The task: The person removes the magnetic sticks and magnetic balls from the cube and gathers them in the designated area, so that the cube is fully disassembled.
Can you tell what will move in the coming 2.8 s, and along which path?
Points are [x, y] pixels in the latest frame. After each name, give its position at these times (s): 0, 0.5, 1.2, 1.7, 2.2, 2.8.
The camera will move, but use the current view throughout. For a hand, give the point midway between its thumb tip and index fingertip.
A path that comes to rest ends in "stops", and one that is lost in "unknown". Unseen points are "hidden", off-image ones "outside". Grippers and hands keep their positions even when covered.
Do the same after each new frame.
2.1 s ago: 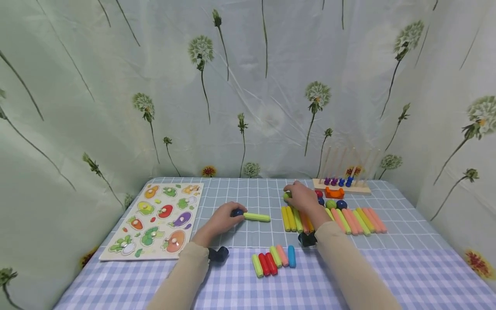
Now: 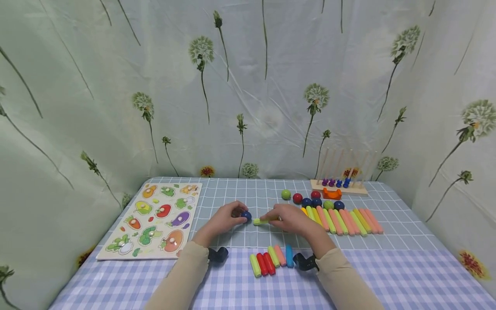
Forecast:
long lime green magnetic stick: [266, 221] [272, 224] [265, 219] [277, 217] [279, 212] [279, 212]
dark blue magnetic ball: [246, 216] [247, 216] [247, 215] [247, 216] [248, 215] [267, 198]
left hand: [245, 217] [245, 217] [245, 216] [246, 217] [247, 216] [267, 200]
right hand: [262, 224] [267, 220] [260, 229] [271, 230] stops

